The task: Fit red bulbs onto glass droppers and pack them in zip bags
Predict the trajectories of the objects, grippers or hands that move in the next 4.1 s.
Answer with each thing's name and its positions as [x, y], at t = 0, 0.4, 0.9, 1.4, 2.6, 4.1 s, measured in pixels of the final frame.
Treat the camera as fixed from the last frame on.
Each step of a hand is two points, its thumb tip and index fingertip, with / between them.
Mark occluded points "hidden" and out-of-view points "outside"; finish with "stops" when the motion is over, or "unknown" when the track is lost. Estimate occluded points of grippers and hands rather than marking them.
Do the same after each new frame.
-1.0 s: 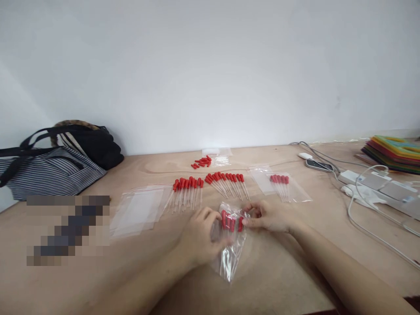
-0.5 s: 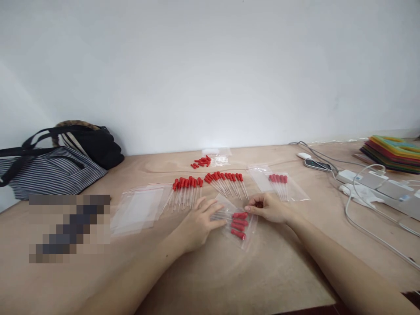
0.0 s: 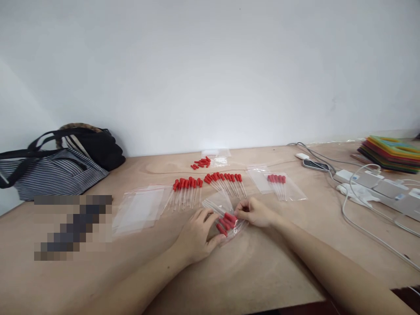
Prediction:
zip bag filled with red-bulb droppers: [223, 219] [222, 209] [218, 205] stops
left hand: [223, 235]/[222, 218] [225, 229]/[220, 218] [216, 221]/[217, 225] [217, 220]/[218, 225] [214, 225]/[213, 225] [204, 222]/[209, 224]
right hand: [233, 214]/[239, 218] [236, 221]/[233, 201] [232, 216]/[229, 209] [233, 209]/[225, 204] [239, 217]/[230, 210] [231, 219]/[228, 219]

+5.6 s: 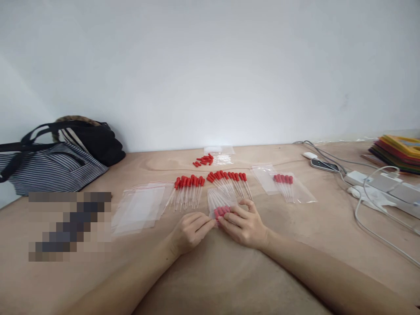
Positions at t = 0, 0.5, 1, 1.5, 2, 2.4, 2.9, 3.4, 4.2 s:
left hand: [212, 225]/[218, 224] [214, 223]/[215, 223] [213, 221]/[215, 221] [216, 225]/[215, 226] [216, 224]/[217, 224] [211, 224]/[218, 221] [215, 225]/[222, 222] [215, 224]/[220, 224] [206, 218]/[210, 219]
right hand: [222, 222]/[220, 223] [227, 219]/[229, 224] [231, 214]/[231, 220] [228, 218]/[230, 223] [225, 219]/[223, 221] [226, 219]/[222, 220] [226, 221]/[224, 225] [229, 218]/[225, 221] [240, 213]/[242, 216]

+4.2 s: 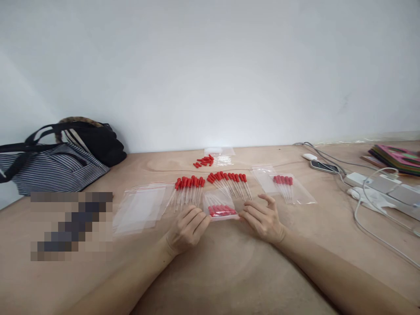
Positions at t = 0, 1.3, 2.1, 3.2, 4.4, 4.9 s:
zip bag filled with red-bulb droppers: [220, 206] hidden [291, 187] stops
clear zip bag: [264, 179] [264, 179] [262, 173] [205, 221] stops
left hand: [206, 219]/[210, 220] [214, 219]/[219, 218] [215, 223]/[219, 224] [223, 254]/[220, 218] [228, 244]/[224, 203] [228, 245]/[219, 200]

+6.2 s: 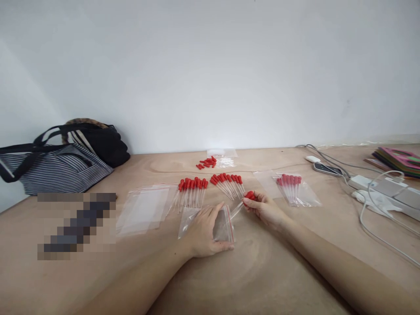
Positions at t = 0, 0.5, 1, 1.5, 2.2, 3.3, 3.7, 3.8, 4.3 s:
bunch of red-bulb glass droppers: [243, 203] [229, 220] [220, 226] [217, 225] [217, 227] [221, 227] stops
bunch of red-bulb glass droppers: [240, 185] [240, 185] [240, 185] [240, 185] [241, 184] [258, 203] stops
right hand: [243, 200]/[245, 198] [233, 224]/[233, 215] [229, 226]/[223, 224] [229, 209]/[234, 207] [235, 185]/[240, 180] [258, 199]/[255, 193] [256, 195]/[257, 192] [255, 195]/[257, 192] [254, 194]/[256, 196]

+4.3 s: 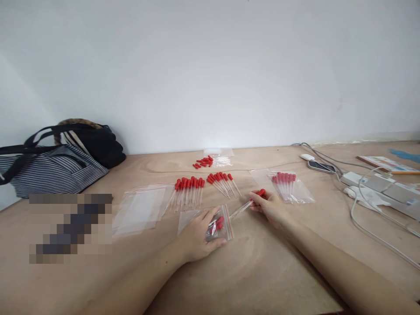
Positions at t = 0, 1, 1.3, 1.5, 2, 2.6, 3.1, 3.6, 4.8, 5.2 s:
bunch of red-bulb glass droppers: [251, 201] [239, 210] [234, 215] [228, 218] [217, 225] [217, 224] [216, 225] [215, 226] [211, 226] [211, 226]
left hand: [223, 242]/[222, 208] [223, 242]/[222, 208] [224, 241]/[222, 208] [224, 242]/[223, 208] [224, 242]/[223, 209] [222, 240]/[222, 209] [221, 241]/[221, 209] [221, 241]/[222, 209] [221, 242]/[220, 209] [225, 252]/[219, 207]
right hand: [249, 193]/[251, 195] [236, 204]/[239, 206] [232, 208]/[231, 212] [235, 207]/[235, 206] [224, 220]/[224, 224] [227, 223]/[226, 221] [225, 227]/[222, 221] [219, 227]/[220, 225] [216, 223]/[220, 223] [233, 181]/[236, 178]

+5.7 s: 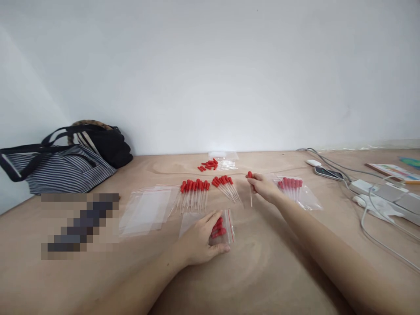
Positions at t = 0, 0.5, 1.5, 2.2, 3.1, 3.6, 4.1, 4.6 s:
clear zip bag: [209, 227] [210, 227] [209, 226] [212, 226] [221, 233] [252, 201] [251, 198] [250, 196]
bunch of red-bulb glass droppers: [218, 229] [219, 229] [218, 228] [218, 227] [223, 232] [256, 201] [253, 200] [250, 198]
single red-bulb glass dropper: [251, 186] [246, 205] [222, 222] hidden hidden hidden hidden hidden
left hand: [228, 250]/[225, 212] [229, 244]/[224, 206] [228, 242]/[223, 204] [221, 229]/[221, 214] [227, 238]/[229, 219] [227, 233]/[228, 213] [239, 229]/[241, 214] [242, 211]/[240, 208]
right hand: [246, 180]/[245, 181] [246, 199]/[252, 196] [223, 230]/[225, 231] [229, 232]/[236, 234] [227, 214]/[234, 216] [269, 189]/[274, 196] unknown

